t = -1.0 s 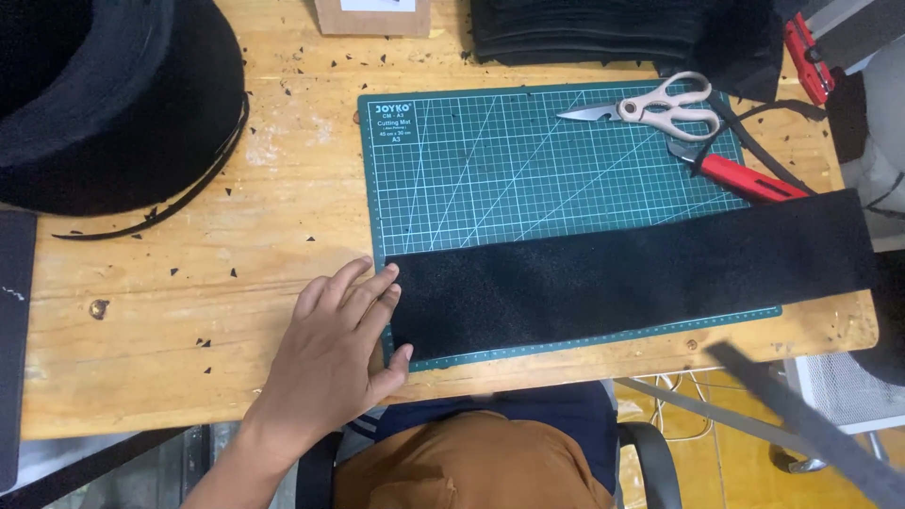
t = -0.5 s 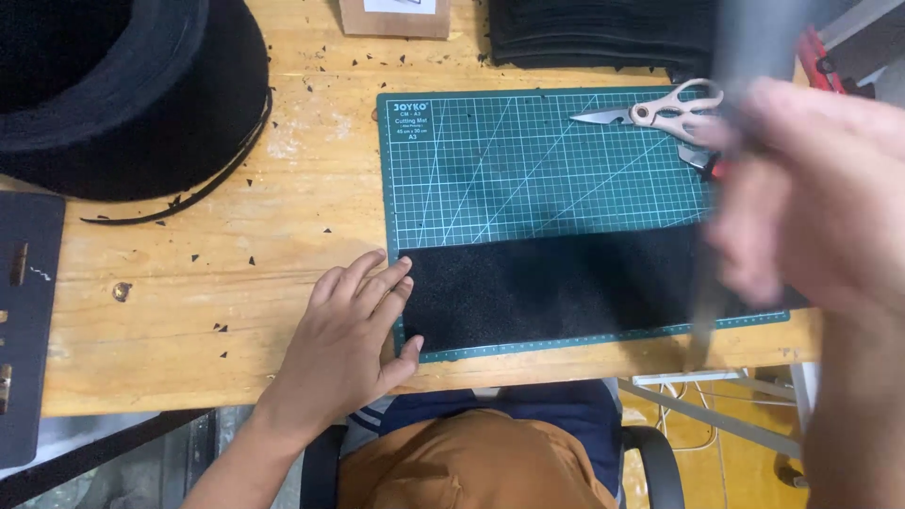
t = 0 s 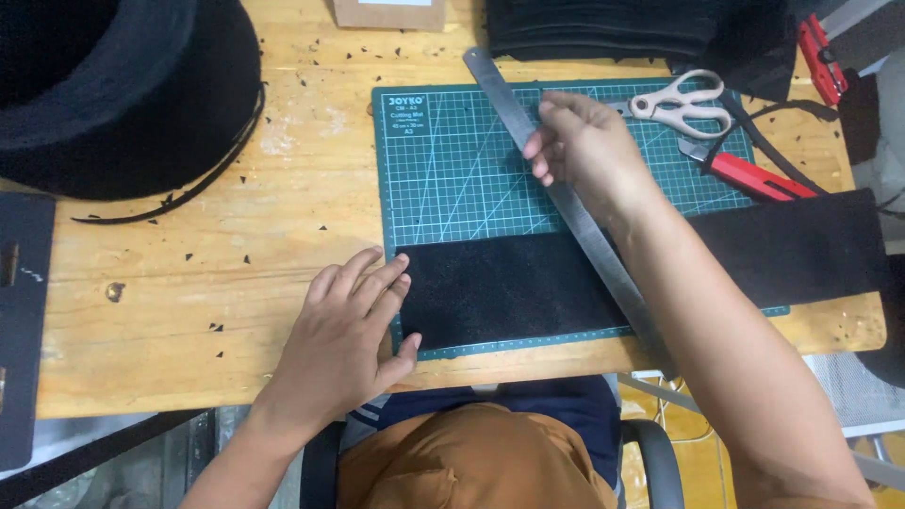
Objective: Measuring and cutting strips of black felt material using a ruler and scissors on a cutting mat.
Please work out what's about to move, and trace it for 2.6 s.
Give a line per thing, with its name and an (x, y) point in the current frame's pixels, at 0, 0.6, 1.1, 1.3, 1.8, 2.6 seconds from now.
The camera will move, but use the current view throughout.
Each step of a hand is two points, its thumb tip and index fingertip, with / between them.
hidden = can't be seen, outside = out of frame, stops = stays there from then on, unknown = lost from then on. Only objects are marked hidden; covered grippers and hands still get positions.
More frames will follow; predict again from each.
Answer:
right hand: (546, 109)/(536, 97) (557, 320)/(543, 264) (494, 332)/(475, 277) (434, 313)/(417, 258) (475, 311)/(459, 257) (473, 313)/(457, 257)

